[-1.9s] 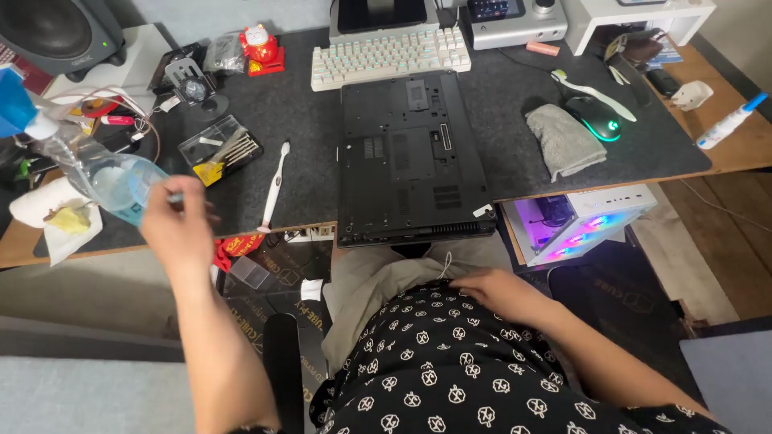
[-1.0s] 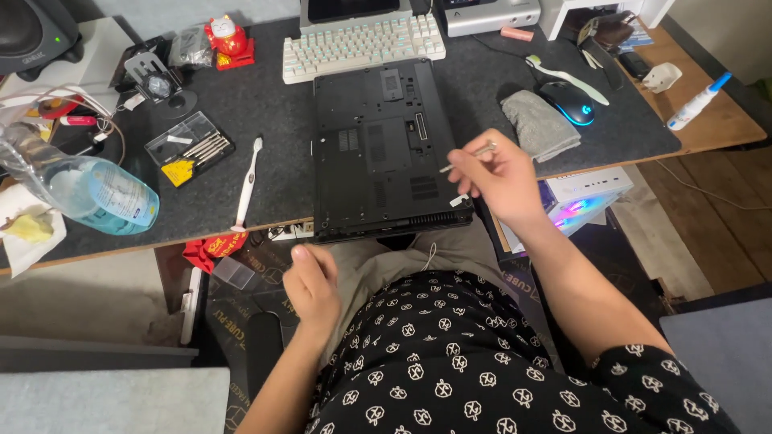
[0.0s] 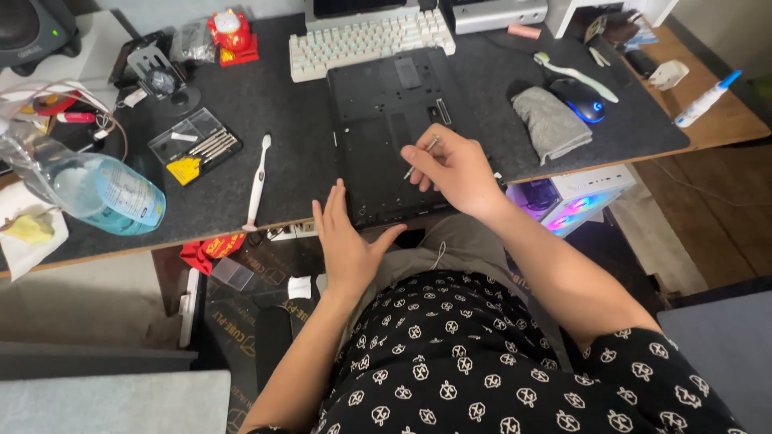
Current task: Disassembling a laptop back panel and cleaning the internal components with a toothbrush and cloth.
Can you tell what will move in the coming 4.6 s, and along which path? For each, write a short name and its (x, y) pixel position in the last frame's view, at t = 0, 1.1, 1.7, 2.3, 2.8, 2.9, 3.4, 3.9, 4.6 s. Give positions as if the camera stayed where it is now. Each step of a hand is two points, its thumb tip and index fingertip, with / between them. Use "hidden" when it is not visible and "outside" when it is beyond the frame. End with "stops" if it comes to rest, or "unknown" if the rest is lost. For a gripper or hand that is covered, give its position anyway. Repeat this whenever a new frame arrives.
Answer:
right hand: (407, 151)/(415, 163) (402, 167)/(415, 174) (373, 188)/(404, 183) (389, 195)/(407, 185) (391, 177)/(384, 166) (402, 189)/(388, 177) (375, 180)/(365, 173) (367, 180)/(360, 175) (359, 183)/(370, 178)

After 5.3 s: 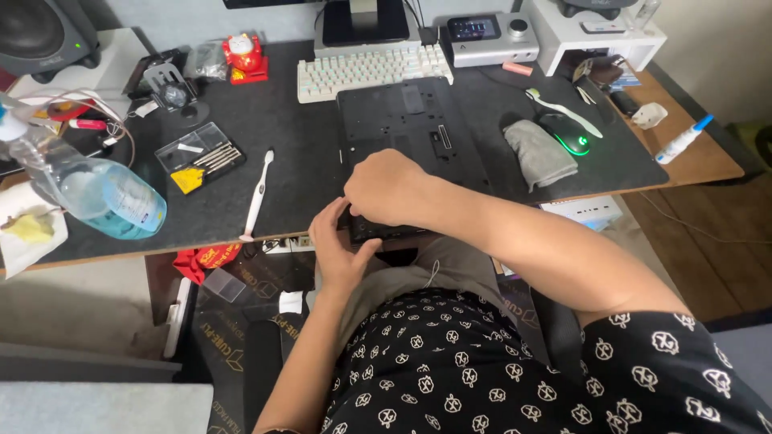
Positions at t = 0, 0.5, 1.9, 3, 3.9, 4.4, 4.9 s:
left hand: (382, 240)/(343, 201) (376, 262)/(345, 214) (375, 253)/(347, 218) stops
right hand: (352, 206)/(373, 207) (356, 210)/(369, 210) (388, 141)/(380, 133) (392, 134)/(390, 133) (383, 143)/(406, 145) (383, 143)/(378, 140) (382, 150)/(375, 136)

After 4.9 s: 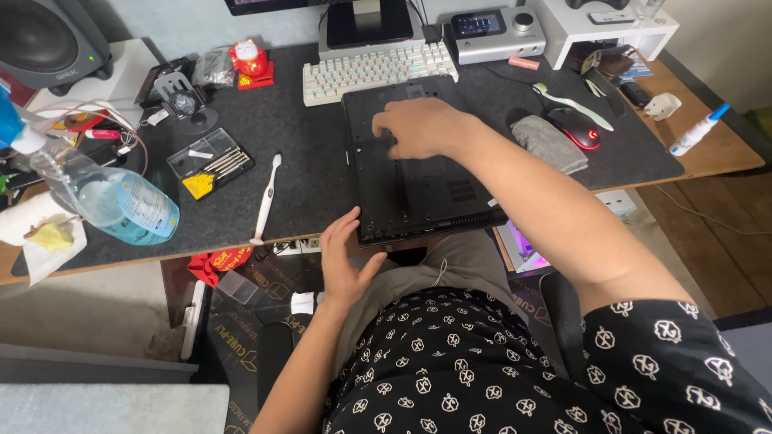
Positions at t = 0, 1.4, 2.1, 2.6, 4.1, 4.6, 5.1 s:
right hand: (390, 150)/(382, 136) (364, 143)/(356, 139) (360, 146)/(347, 144) stops

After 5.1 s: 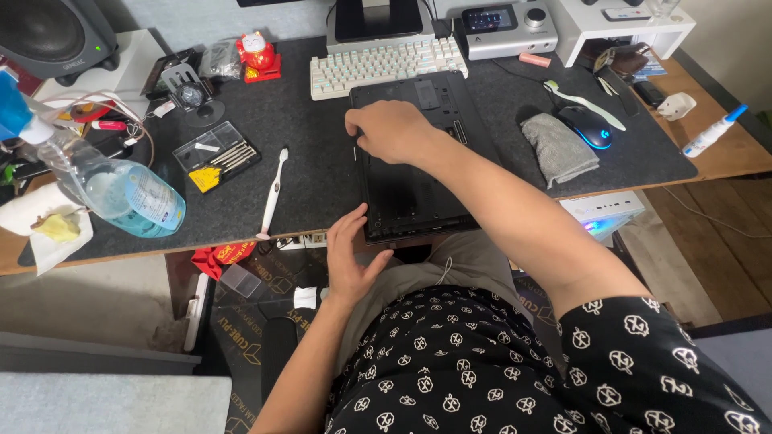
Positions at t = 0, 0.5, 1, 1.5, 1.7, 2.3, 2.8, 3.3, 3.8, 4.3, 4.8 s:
right hand: (364, 139)/(360, 136) (355, 136)/(374, 136) (359, 148)/(377, 145) (363, 142)/(352, 137) (351, 148)/(351, 131) (368, 152)/(346, 137) (355, 149)/(354, 140) (366, 137)/(358, 133) (400, 132)/(392, 125) (404, 134)/(395, 128) (405, 138)/(395, 129)

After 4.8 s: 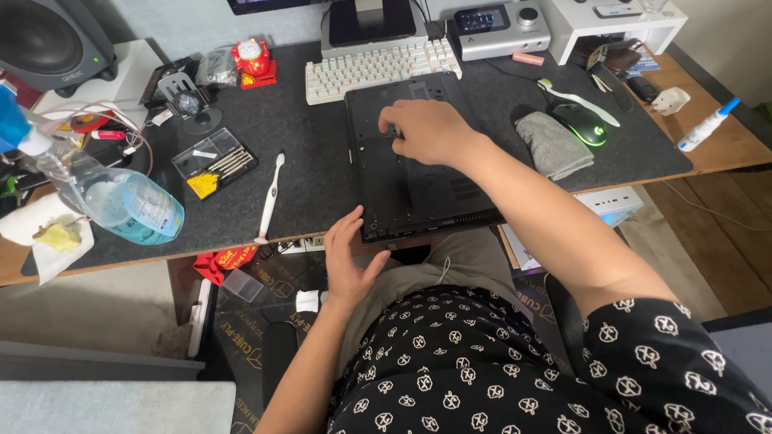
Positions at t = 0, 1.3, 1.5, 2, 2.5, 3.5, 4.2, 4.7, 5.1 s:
small silver screwdriver: (397, 140) (409, 210) (413, 205) (443, 281) hidden hidden hidden hidden hidden
left hand: (389, 248)/(364, 220) (388, 248)/(360, 217) (386, 245)/(361, 217) (280, 217)/(336, 193) (291, 196)/(333, 179) (286, 195)/(330, 177) (293, 197)/(330, 181) (296, 210)/(330, 184) (302, 217)/(336, 185)
right hand: (400, 140)/(390, 132) (416, 213)/(401, 210) (423, 208)/(419, 198) (441, 274)/(438, 267) (448, 276)/(449, 271) stops

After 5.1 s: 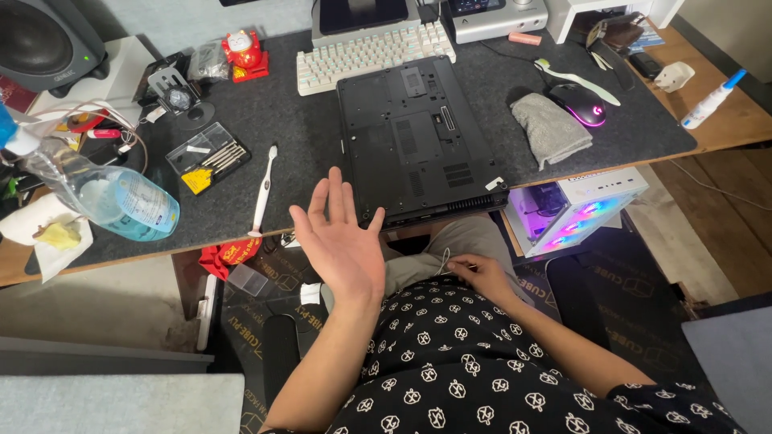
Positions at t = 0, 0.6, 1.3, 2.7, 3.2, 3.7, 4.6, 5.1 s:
rectangular laptop cover panel: (375, 170) (375, 170) (375, 170) (372, 143) (271, 140) (279, 162) (279, 142) (312, 141)
left hand: (288, 211)/(326, 177) (292, 226)/(329, 191) (389, 205)/(387, 208) (363, 162)/(361, 163) (226, 164)/(234, 163) (261, 195)/(262, 197) (264, 190)/(261, 192) (289, 196)/(290, 195)
right hand: (449, 267)/(449, 261) (448, 267)/(448, 262) (449, 267)/(448, 262) (447, 267)/(448, 262) (447, 268)/(447, 263) (447, 267)/(447, 263) (560, 139)/(570, 128) (613, 101)/(627, 104)

